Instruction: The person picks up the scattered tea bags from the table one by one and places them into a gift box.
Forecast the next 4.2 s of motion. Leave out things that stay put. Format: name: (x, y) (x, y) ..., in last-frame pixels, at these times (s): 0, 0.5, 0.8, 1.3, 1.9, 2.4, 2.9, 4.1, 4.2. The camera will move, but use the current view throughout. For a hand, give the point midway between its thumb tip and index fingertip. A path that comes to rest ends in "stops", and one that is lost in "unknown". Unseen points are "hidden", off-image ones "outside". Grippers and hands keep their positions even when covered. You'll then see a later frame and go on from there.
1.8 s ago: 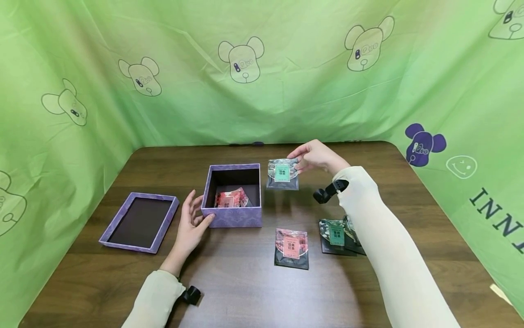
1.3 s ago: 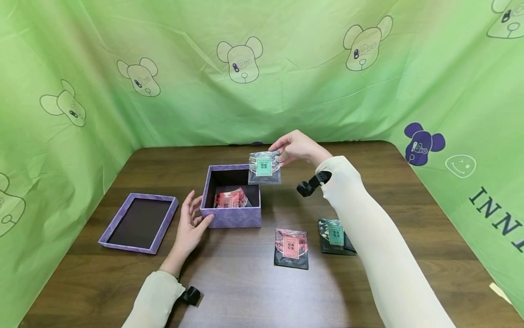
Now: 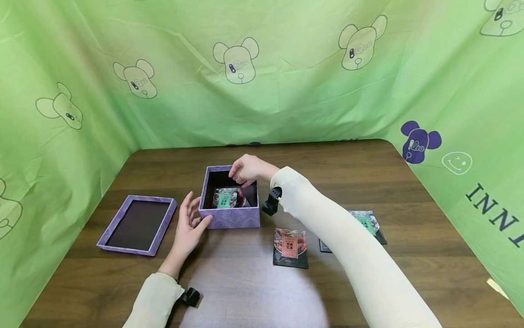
green-label tea bag: (367, 224) (367, 224) (367, 224) (367, 224) (367, 224) (360, 227) (361, 227) (352, 211) (348, 208)
right hand: (248, 180) (249, 177) (261, 172) (307, 179) (363, 203) (378, 215) (377, 218) (372, 201) (367, 198)

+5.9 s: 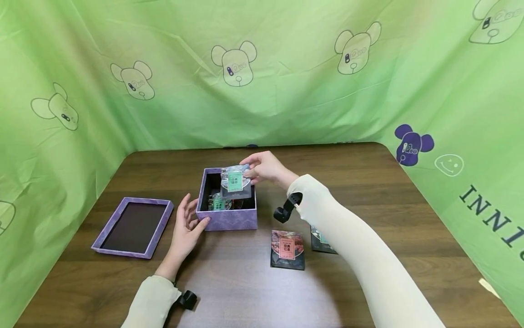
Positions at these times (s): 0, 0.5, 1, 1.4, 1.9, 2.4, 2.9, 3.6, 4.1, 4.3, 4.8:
green-label tea bag: (236, 182) (222, 196) (225, 201) stops
light green-label tea bag: (353, 240) (353, 240) (353, 240) (353, 240) (353, 240) (353, 240) (353, 235) (357, 239) (355, 231) (350, 223) (317, 198)
right hand: (257, 171) (244, 186) (244, 183) (259, 169) (310, 169) (348, 194) (367, 228) (374, 231) (375, 220) (372, 213) (341, 188)

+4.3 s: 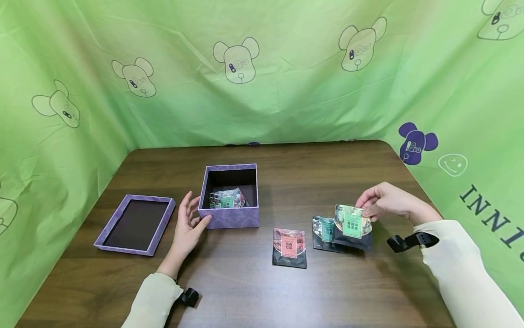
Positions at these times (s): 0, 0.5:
light green-label tea bag: (352, 226) (318, 201)
right hand: (374, 213) (343, 188)

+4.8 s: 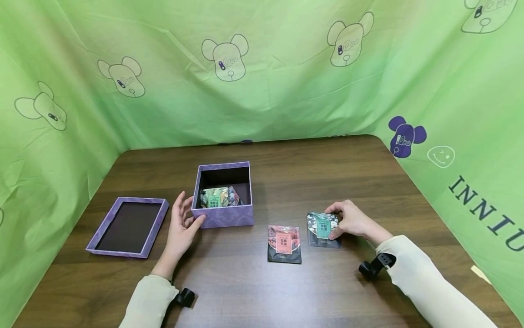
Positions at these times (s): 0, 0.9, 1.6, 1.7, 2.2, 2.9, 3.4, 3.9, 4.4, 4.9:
teal-label tea bag: (323, 230) (324, 224) (297, 207) (290, 205) (258, 188) (219, 191) (223, 198) stops
right hand: (342, 227) (348, 213) (321, 196) (314, 194) (282, 178) (243, 180) (238, 183) (260, 177) (287, 192) (301, 217)

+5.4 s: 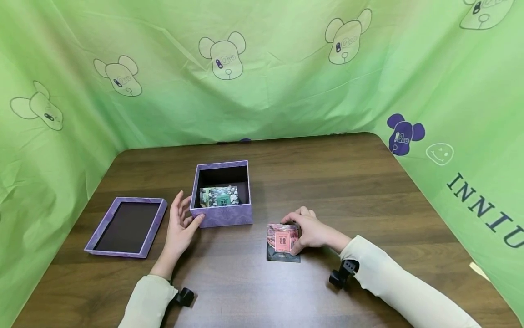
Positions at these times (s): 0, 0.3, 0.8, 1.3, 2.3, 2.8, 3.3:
red-label tea bag: (283, 242) (285, 240) (287, 232) (285, 229) (251, 192) (227, 184) (216, 195)
right hand: (301, 239) (303, 236) (309, 223) (307, 217) (275, 181) (252, 173) (241, 183)

